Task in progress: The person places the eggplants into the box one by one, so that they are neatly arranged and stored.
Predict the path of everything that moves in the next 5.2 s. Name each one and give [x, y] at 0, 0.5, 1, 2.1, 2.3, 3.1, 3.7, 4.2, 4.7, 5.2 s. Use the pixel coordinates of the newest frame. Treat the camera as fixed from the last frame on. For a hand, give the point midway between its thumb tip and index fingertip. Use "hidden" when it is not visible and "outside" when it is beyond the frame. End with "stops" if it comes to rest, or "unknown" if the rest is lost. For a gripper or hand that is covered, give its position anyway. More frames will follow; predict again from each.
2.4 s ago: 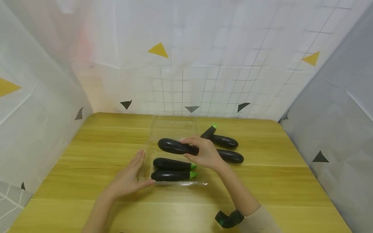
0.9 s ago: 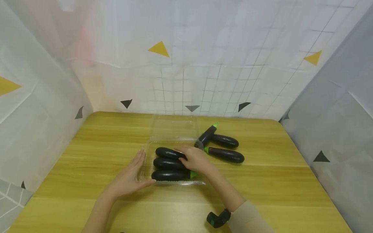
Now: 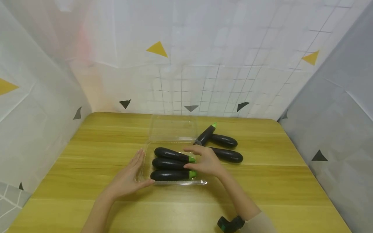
dark purple eggplant: [225, 155] [225, 155] [225, 155] [225, 155] [225, 155] [224, 155] [226, 156] [227, 150] [221, 145] [211, 142]
right hand: [188, 159] [198, 157] [209, 153] [226, 153] [228, 153] [233, 157] [236, 158] [237, 153] [231, 149] [221, 145]

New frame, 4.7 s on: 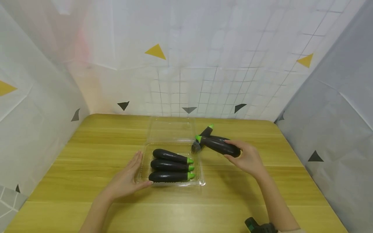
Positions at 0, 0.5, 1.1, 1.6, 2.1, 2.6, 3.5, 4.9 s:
dark purple eggplant: [219, 146] [209, 142] [194, 141] [182, 144] [174, 149] stops
right hand: [229, 149] [219, 146] [204, 144] [193, 147] [184, 150] [185, 149] [196, 144] [208, 137]

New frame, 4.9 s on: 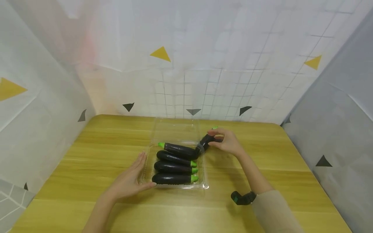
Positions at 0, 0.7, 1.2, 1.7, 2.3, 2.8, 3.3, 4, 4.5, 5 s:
dark purple eggplant: [205, 140] [206, 142] [206, 142] [208, 142] [218, 144] [226, 144] [226, 144] [216, 143] [207, 142] [193, 144]
right hand: [212, 139] [210, 142] [211, 142] [213, 142] [224, 145] [229, 145] [228, 146] [218, 145] [209, 145] [195, 147]

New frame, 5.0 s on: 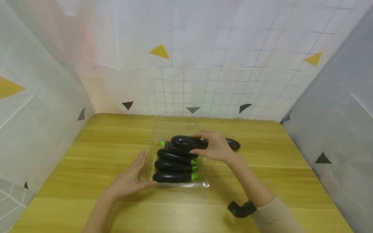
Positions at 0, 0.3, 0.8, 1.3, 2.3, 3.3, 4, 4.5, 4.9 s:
dark purple eggplant: [193, 143] [185, 144] [175, 151] [176, 157] stops
right hand: [195, 145] [186, 147] [177, 154] [177, 159] [191, 151] [217, 146] [228, 143] stops

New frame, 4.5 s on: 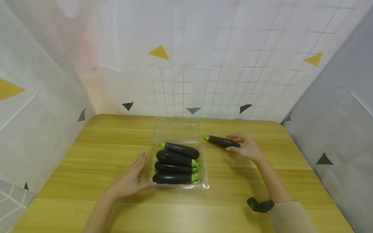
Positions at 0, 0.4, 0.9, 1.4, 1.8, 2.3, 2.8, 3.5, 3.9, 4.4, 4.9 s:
dark purple eggplant: [223, 142] [223, 142] [222, 142] [224, 146] [226, 143] [222, 139] [211, 140] [197, 146] [187, 151] [177, 163] [177, 168]
right hand: [231, 143] [231, 142] [231, 145] [232, 149] [234, 147] [232, 144] [221, 144] [208, 150] [198, 155] [188, 165] [187, 170]

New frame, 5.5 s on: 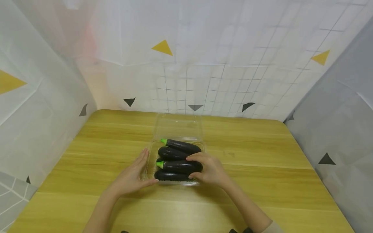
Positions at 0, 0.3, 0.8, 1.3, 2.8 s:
left hand: [156, 165] [156, 165] [156, 163] [158, 158] [157, 143]
right hand: [191, 168] [196, 164] [199, 161] [200, 160] [203, 150]

